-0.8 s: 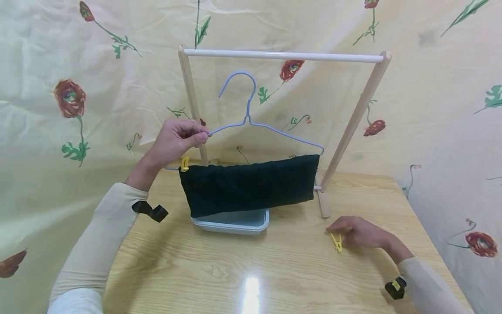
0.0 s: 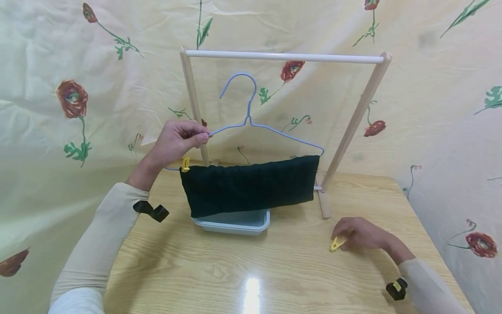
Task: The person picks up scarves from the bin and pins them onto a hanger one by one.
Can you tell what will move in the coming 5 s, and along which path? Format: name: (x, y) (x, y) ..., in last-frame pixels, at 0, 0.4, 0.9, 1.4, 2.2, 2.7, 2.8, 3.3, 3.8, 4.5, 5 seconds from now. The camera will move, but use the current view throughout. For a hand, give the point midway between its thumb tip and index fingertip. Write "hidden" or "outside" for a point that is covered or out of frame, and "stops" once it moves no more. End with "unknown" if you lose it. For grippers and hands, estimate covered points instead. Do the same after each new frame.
yellow clothespin: (337, 243) (337, 237) (337, 227) (340, 214) (341, 187) (339, 167) (338, 165) (330, 156) (324, 158) (320, 159) (320, 157)
right hand: (345, 244) (346, 238) (347, 228) (352, 214) (358, 187) (355, 167) (353, 165) (344, 156) (339, 157) (333, 159) (332, 158)

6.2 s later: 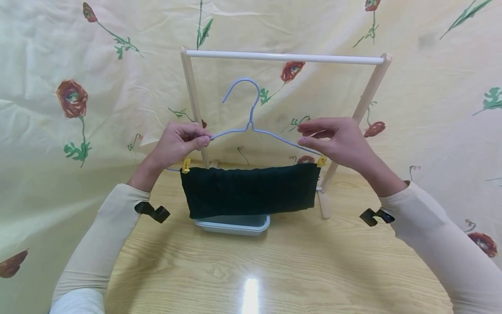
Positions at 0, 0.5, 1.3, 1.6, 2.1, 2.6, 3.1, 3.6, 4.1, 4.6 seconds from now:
blue wire hanger: (251, 127) (252, 128) (255, 127) (257, 126) (262, 125) (279, 117) (297, 110) (310, 105) (328, 100) (339, 95)
dark green scarf: (252, 190) (252, 192) (254, 192) (256, 192) (260, 190) (275, 187) (288, 183) (299, 181) (313, 179) (324, 175)
yellow clothespin: (186, 165) (188, 165) (190, 165) (191, 164) (196, 160) (209, 156) (221, 146) (232, 140) (246, 134) (257, 124)
left hand: (217, 140) (219, 140) (222, 141) (225, 140) (223, 132) (206, 117) (203, 120) (206, 125) (211, 127) (211, 128)
right hand: (308, 134) (289, 140) (292, 141) (294, 139) (300, 138) (318, 130) (336, 127) (349, 124) (366, 122) (378, 117)

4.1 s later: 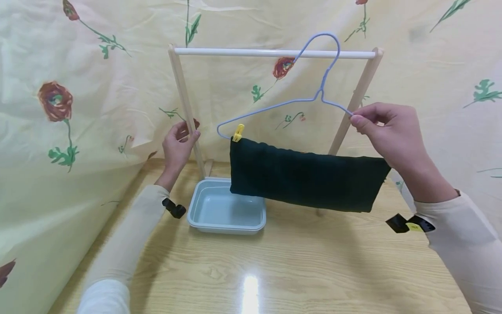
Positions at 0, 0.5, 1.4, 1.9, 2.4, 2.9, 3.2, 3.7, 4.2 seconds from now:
blue wire hanger: (320, 97) (331, 91) (324, 70) (314, 69) (303, 80) (297, 90) (296, 93) stops
dark green scarf: (307, 176) (318, 172) (311, 154) (304, 151) (298, 153) (294, 161) (293, 162) (291, 161) (288, 159)
yellow clothespin: hidden hidden (388, 150) (375, 148) (360, 152) (357, 156) (354, 158) (351, 161) (348, 159)
yellow clothespin: (238, 133) (250, 123) (250, 97) (249, 94) (247, 100) (244, 110) stops
right hand: (359, 118) (370, 113) (357, 97) (345, 94) (334, 102) (329, 111) (327, 115) (325, 117) (325, 119)

